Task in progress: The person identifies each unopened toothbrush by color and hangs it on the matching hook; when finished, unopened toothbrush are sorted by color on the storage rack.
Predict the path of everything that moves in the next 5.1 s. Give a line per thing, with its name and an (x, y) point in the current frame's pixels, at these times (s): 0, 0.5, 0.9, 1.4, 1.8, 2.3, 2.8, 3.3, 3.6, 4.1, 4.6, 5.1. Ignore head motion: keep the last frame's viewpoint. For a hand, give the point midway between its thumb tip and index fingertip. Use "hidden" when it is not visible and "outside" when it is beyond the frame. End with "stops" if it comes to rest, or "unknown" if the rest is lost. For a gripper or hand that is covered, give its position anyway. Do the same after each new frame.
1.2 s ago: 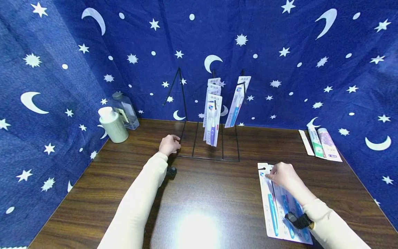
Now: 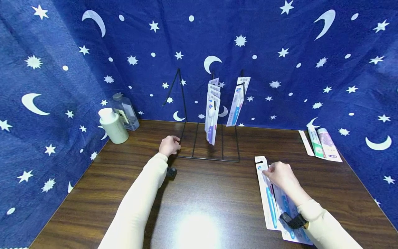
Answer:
packaged blue toothbrush: (266, 193) (264, 176) (260, 159) (251, 138) (242, 129) (237, 125) (237, 115) (234, 109) (237, 114) stops
right hand: (268, 176) (268, 159) (267, 149) (259, 131) (251, 121) (244, 116) (244, 106) (243, 102) (247, 106) (253, 129) (271, 158) (285, 181)

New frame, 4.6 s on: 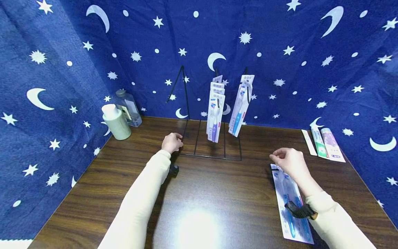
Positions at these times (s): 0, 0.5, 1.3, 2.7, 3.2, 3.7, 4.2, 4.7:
packaged blue toothbrush: (284, 202) (284, 202) (284, 200) (259, 140) (244, 128) (239, 123) (239, 114) (240, 111)
right hand: (274, 157) (287, 180) (283, 181) (270, 136) (254, 123) (248, 119) (247, 109) (247, 106)

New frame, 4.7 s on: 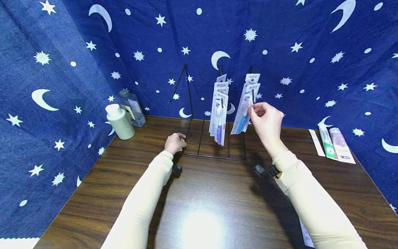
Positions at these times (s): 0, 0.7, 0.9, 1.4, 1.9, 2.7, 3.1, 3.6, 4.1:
packaged blue toothbrush: (305, 232) (305, 232) (305, 232) (305, 232) (306, 207) (302, 199) (298, 179) (275, 145) (253, 131)
right hand: (252, 106) (271, 131) (280, 145) (298, 170) (303, 184) (301, 178) (303, 161) (282, 140) (260, 122)

